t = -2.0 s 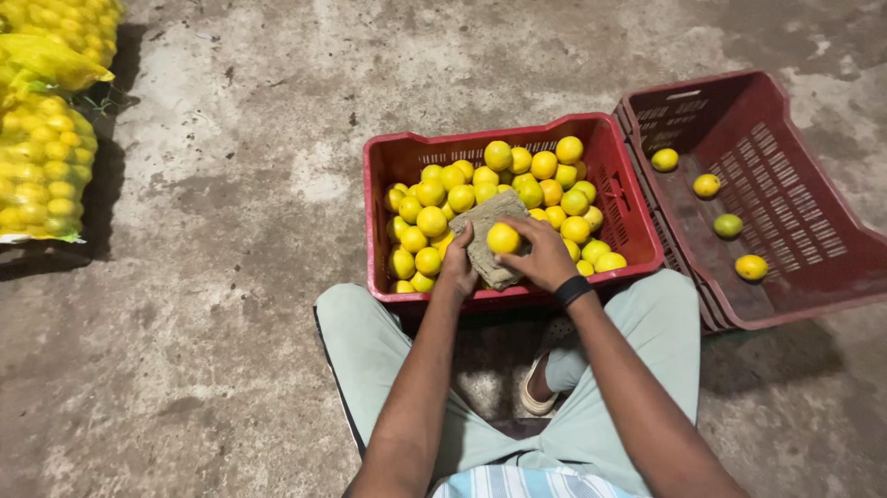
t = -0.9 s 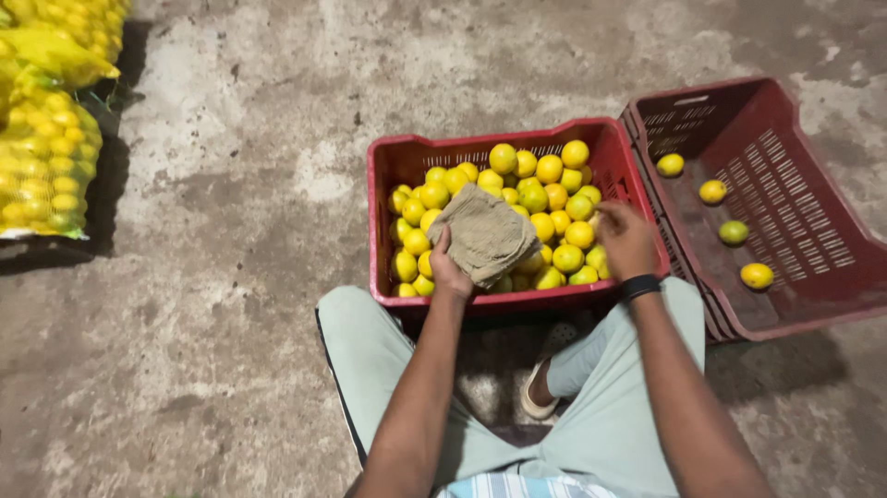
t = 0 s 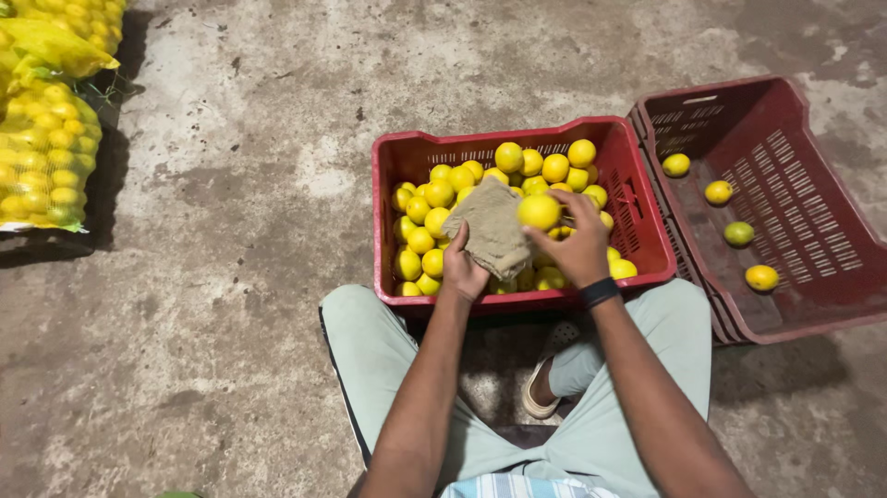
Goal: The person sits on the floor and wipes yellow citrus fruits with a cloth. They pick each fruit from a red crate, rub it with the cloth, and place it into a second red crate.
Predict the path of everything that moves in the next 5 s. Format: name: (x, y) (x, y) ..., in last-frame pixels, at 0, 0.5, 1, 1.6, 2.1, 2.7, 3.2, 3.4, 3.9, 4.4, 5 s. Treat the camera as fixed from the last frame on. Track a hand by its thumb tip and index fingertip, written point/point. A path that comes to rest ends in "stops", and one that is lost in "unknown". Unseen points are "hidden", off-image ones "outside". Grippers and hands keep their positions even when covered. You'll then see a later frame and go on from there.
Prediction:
gray-beige cloth: (491, 228) (492, 240) (493, 242) (506, 248) (500, 236) (489, 229) (486, 230) (481, 233) (481, 230) (481, 233) (479, 238)
yellow citrus fruit: (539, 212) (508, 247) (502, 242) (503, 267) (499, 255) (484, 247) (488, 240) (487, 235) (484, 243) (481, 245) (483, 230)
left hand: (463, 223)/(486, 211) (473, 222)/(503, 220) (475, 221)/(505, 222) (483, 223)/(512, 229) (469, 221)/(499, 218) (449, 222)/(478, 212) (450, 223)/(478, 213) (447, 224)/(474, 212) (446, 225)/(472, 213) (447, 226)/(477, 218) (445, 223)/(471, 213)
right hand: (529, 230)/(553, 195) (498, 255)/(513, 226) (495, 262)/(505, 224) (498, 279)/(504, 248) (502, 273)/(508, 236) (486, 254)/(495, 225) (484, 258)/(495, 226) (489, 239)/(498, 214) (477, 261)/(492, 225) (480, 262)/(479, 224) (484, 251)/(487, 208)

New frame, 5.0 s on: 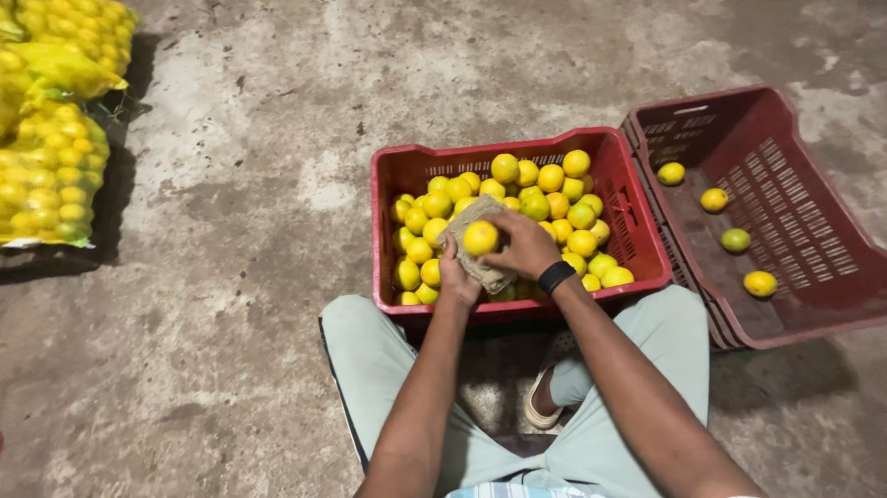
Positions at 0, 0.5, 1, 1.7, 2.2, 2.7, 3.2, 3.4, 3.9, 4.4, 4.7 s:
yellow citrus fruit: (481, 238) (482, 236) (484, 227) (491, 234) (489, 246) (492, 250) (492, 250) (493, 254) (490, 263) (489, 248) (485, 253)
right hand: (482, 259)/(485, 216) (482, 254)/(485, 218) (481, 245)/(489, 210) (481, 256)/(487, 215) (487, 267)/(483, 229) (490, 266)/(488, 230) (494, 268)/(488, 235) (493, 271)/(483, 233) (498, 282)/(482, 244) (491, 269)/(488, 230) (482, 273)/(489, 232)

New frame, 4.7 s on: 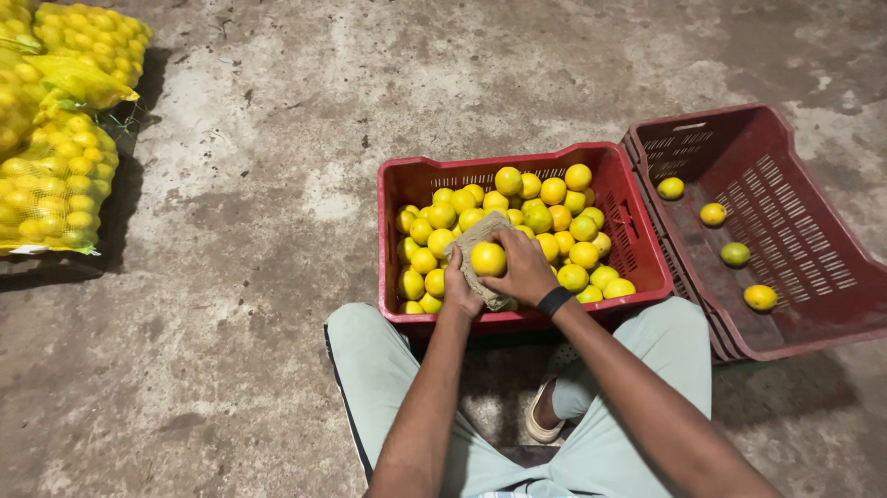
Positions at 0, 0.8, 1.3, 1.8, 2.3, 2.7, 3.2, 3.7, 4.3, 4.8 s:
yellow citrus fruit: (488, 259) (494, 248) (493, 262) (490, 273) (488, 270) (494, 267) (492, 266) (710, 210) (698, 192) (688, 177)
left hand: (454, 241)/(485, 235) (455, 241)/(485, 233) (456, 241)/(485, 233) (457, 242)/(486, 235) (456, 240)/(486, 235) (455, 241)/(484, 232) (456, 243)/(486, 237) (454, 241)/(484, 232) (455, 242)/(477, 234) (425, 245)/(454, 230)
right hand: (485, 278)/(492, 237) (489, 273)/(488, 232) (489, 282)/(485, 244) (489, 291)/(484, 251) (487, 293)/(484, 255) (488, 291)/(484, 249) (490, 284)/(481, 249) (687, 213)/(713, 198) (602, 199)/(606, 186) (496, 270)/(490, 234)

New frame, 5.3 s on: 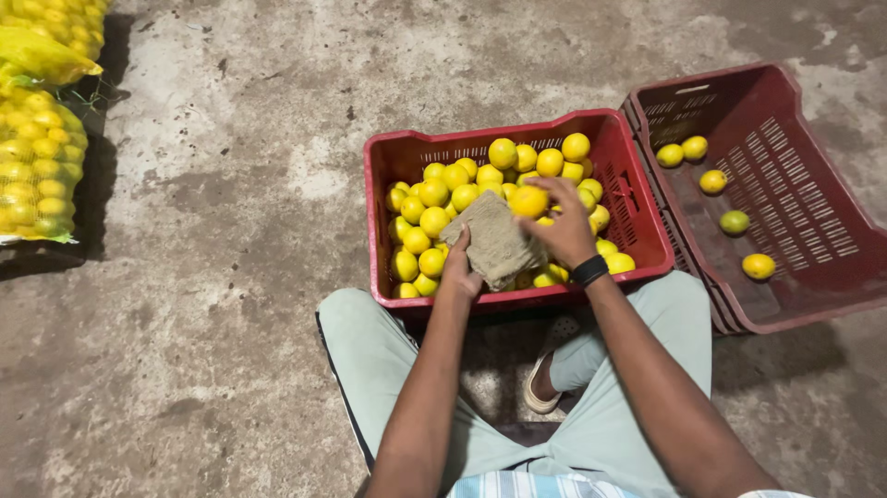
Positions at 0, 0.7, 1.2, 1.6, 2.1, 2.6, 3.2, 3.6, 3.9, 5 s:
orange-yellow citrus fruit: (528, 202) (498, 230) (493, 236) (491, 252) (486, 237) (497, 238) (496, 229) (497, 224) (490, 248) (500, 232)
right hand: (521, 223)/(533, 186) (497, 252)/(501, 217) (498, 243)/(508, 211) (479, 260)/(504, 243) (481, 257)/(494, 219) (490, 255)/(492, 224) (487, 254)/(493, 216) (491, 249)/(498, 215) (486, 265)/(488, 229) (489, 255)/(495, 221)

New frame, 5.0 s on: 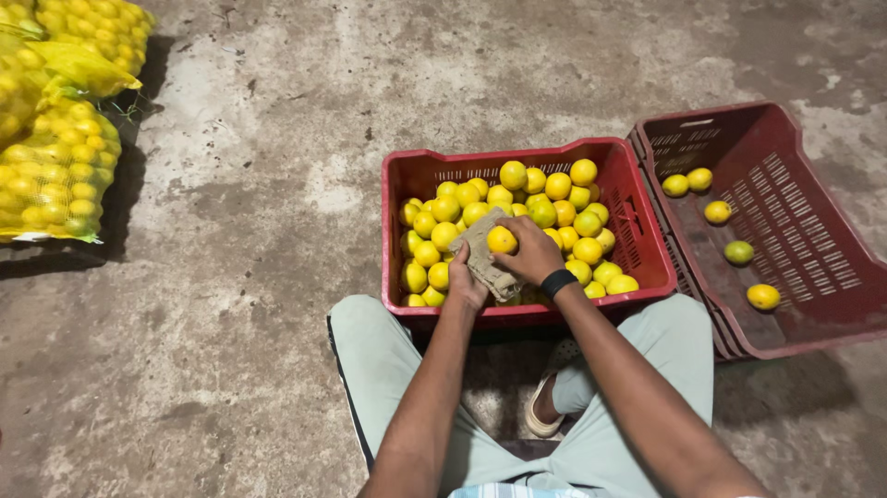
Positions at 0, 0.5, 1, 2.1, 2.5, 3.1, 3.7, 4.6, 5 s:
orange-yellow citrus fruit: (502, 241) (494, 252) (490, 262) (495, 257) (500, 261) (503, 251) stops
right hand: (491, 263)/(497, 230) (488, 269)/(485, 238) (485, 277)/(479, 244) (492, 262)/(498, 242) (496, 278)/(508, 246) (496, 270)/(501, 236) stops

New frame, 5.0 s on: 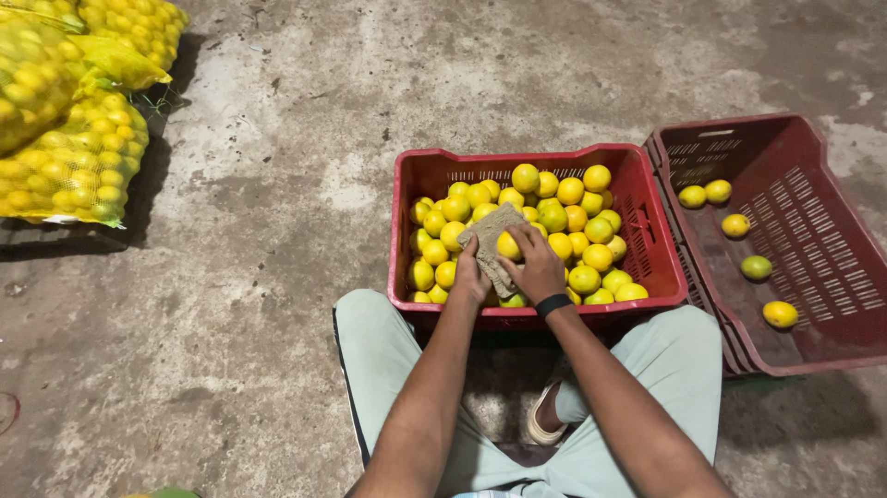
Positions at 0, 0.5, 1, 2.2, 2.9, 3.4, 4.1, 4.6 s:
gray-beige cloth: (493, 246) (494, 249) (493, 247) (509, 255) (508, 253) (512, 251) (501, 248) (500, 248)
orange-yellow citrus fruit: (509, 245) (514, 242) (511, 242) hidden (669, 197) stops
greenish-yellow citrus fruit: (553, 219) (553, 219) (553, 219) (553, 219) (553, 219) (552, 216) (508, 246) (501, 247)
right hand: (499, 258)/(508, 227) (500, 258)/(512, 228) (498, 260)/(509, 231) (676, 214)/(725, 190) (567, 225)/(570, 198) (556, 223)/(555, 203) (502, 263)/(508, 233) (491, 266)/(497, 230)

